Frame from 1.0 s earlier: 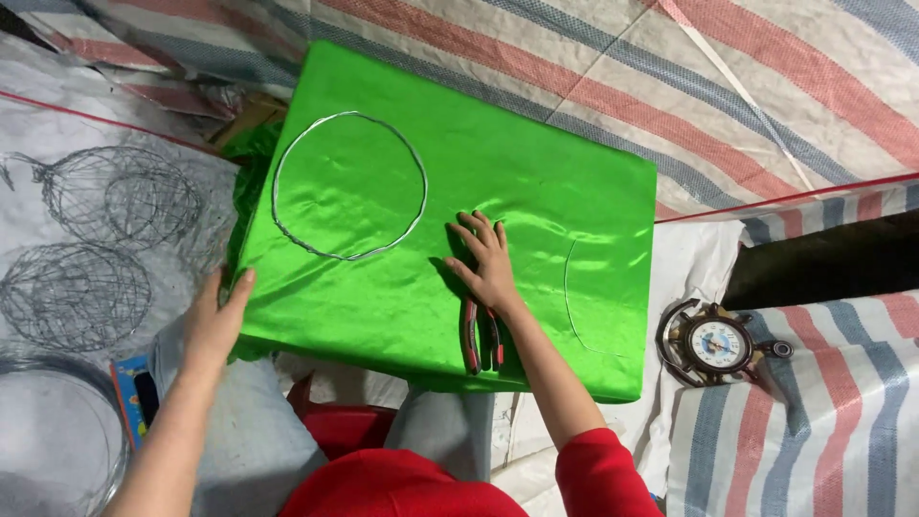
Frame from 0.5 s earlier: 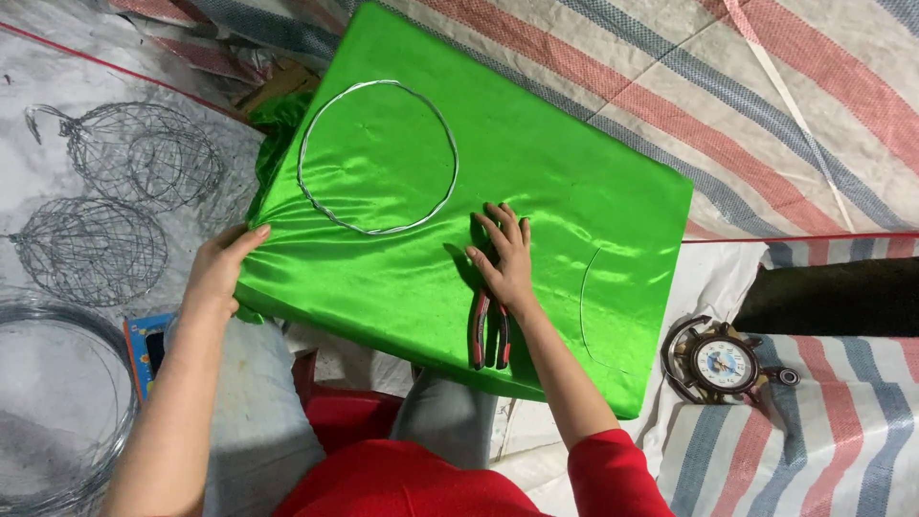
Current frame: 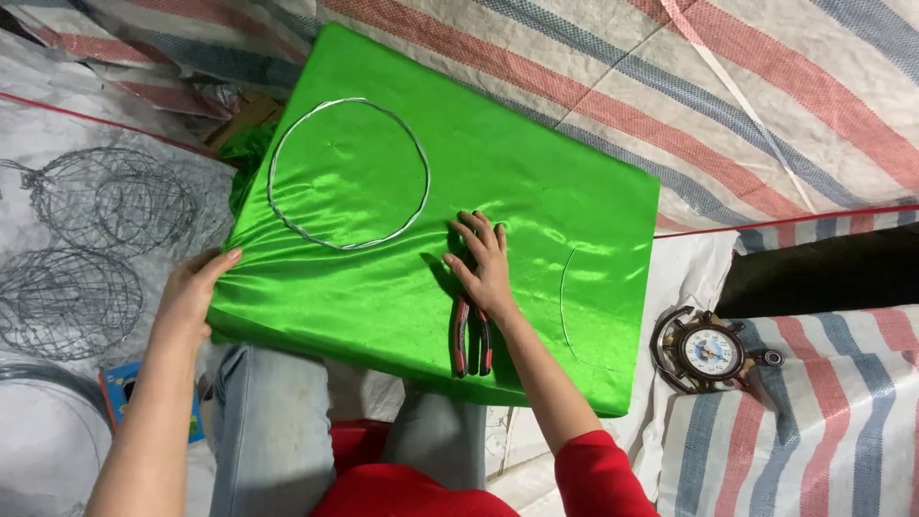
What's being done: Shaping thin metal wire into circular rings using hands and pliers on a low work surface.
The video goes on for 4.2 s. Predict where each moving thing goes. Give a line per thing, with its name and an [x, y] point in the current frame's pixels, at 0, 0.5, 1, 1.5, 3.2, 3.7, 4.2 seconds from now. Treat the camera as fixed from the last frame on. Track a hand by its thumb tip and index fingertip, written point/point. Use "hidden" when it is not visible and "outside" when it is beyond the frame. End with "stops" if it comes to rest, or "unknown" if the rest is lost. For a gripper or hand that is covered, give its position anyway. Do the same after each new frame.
green satin cloth: [442, 227] [449, 229] [453, 234] [449, 238] [427, 254] stops
silver wire ring: [349, 174] [349, 174] [349, 174] [349, 174] [349, 174] [353, 197] [367, 224]
left hand: [232, 255]/[238, 252] [217, 277]/[218, 273] [166, 300]/[191, 298] [195, 341]/[204, 332] [292, 280]/[283, 265] unknown
right hand: [442, 257]/[449, 223] [434, 267]/[439, 229] [479, 262]/[473, 228] [643, 354]/[673, 350] [418, 238]/[432, 195] [433, 228]/[443, 197] [442, 240]/[447, 203]

